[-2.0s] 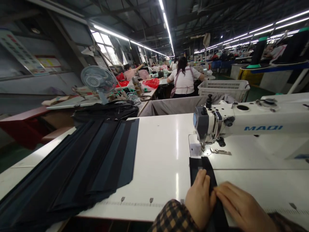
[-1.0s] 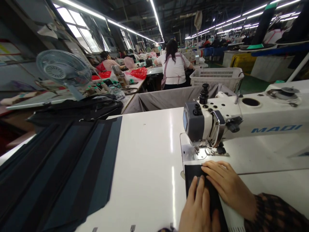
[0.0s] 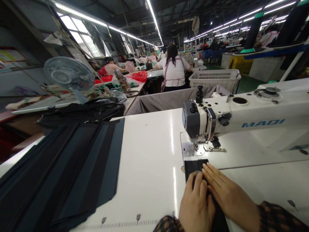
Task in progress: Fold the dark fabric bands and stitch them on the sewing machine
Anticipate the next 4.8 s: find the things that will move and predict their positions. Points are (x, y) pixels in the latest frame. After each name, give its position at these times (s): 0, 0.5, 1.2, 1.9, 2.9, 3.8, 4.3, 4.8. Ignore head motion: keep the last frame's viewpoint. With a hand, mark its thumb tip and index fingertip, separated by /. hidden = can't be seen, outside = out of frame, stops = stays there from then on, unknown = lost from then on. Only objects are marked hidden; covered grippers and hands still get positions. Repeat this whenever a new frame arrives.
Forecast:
dark fabric band: (204, 187) (212, 197) (212, 196) (208, 183) (207, 181) (213, 208) outside (218, 203)
left hand: (205, 197)/(210, 184) (201, 194)/(201, 176) (203, 186)/(201, 168) (201, 175)/(199, 159) (199, 164)/(199, 154) outside/(209, 214) outside (206, 184)/(201, 171)
right hand: (210, 188)/(202, 172) (210, 187)/(202, 172) (210, 187)/(205, 169) (206, 175)/(199, 160) (204, 166)/(197, 154) outside/(224, 222) unknown

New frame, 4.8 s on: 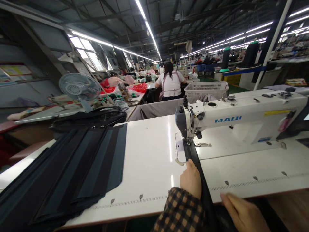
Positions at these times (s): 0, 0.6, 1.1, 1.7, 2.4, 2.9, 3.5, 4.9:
dark fabric band: (203, 184) (196, 172) (192, 168) (192, 156) (189, 148) (190, 153) (190, 155) (189, 145)
left hand: (194, 169)/(191, 161) (193, 172)/(192, 160) (187, 166)/(193, 157) (188, 164)/(192, 154) (191, 164)/(192, 154) (191, 187)/(194, 172) (187, 161)/(190, 151) (188, 157)/(192, 149)

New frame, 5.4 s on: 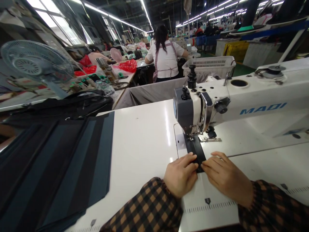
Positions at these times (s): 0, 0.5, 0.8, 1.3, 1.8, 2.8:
dark fabric band: (195, 148) (194, 146) (191, 140) (177, 111) (173, 117) (170, 118)
dark fabric band: (88, 160) (88, 160) (88, 160) (88, 160) (88, 160) (79, 176)
left hand: (194, 172)/(199, 168) (192, 173)/(198, 168) (190, 162)/(195, 158) (186, 147)/(192, 143) (188, 155)/(190, 146) (71, 192)/(72, 201)
right hand: (208, 169)/(201, 169) (206, 171)/(200, 169) (201, 158)/(197, 158) (202, 149)/(194, 148) (203, 154)/(194, 154) (216, 187)/(206, 184)

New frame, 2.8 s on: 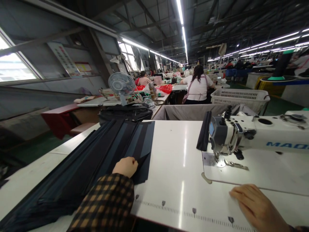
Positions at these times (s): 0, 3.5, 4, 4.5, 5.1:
dark fabric band: (139, 155) (241, 181) (242, 183) (242, 185) (250, 192)
gray interfacing strip: hidden (243, 182) (244, 183) (244, 185) (253, 190)
right hand: (241, 203)/(231, 195) outside outside outside outside

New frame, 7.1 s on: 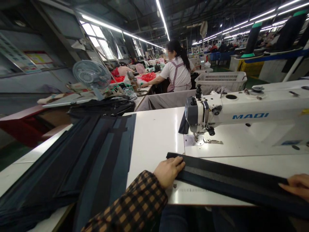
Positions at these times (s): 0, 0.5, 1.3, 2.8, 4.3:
dark fabric band: (229, 179) (203, 181) (201, 174) (203, 169) (205, 166)
gray interfacing strip: (227, 179) (195, 159) hidden hidden hidden
left hand: (179, 169)/(186, 163) (204, 175)/(204, 168) (197, 163)/(198, 161) (195, 164)/(195, 151) (198, 157)/(200, 154)

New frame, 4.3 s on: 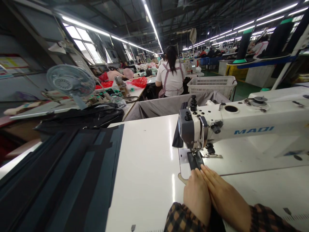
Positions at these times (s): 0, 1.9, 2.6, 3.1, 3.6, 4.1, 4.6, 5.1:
dark fabric band: (209, 193) (217, 214) (210, 200) (206, 199) (204, 184) (200, 164) (201, 176) (201, 179)
left hand: (200, 181)/(201, 175) (202, 192)/(198, 176) (204, 192)/(202, 174) (200, 186)/(204, 171) (199, 181)/(201, 165) (201, 183)/(205, 166) (201, 184)/(205, 179) (197, 182)/(200, 166)

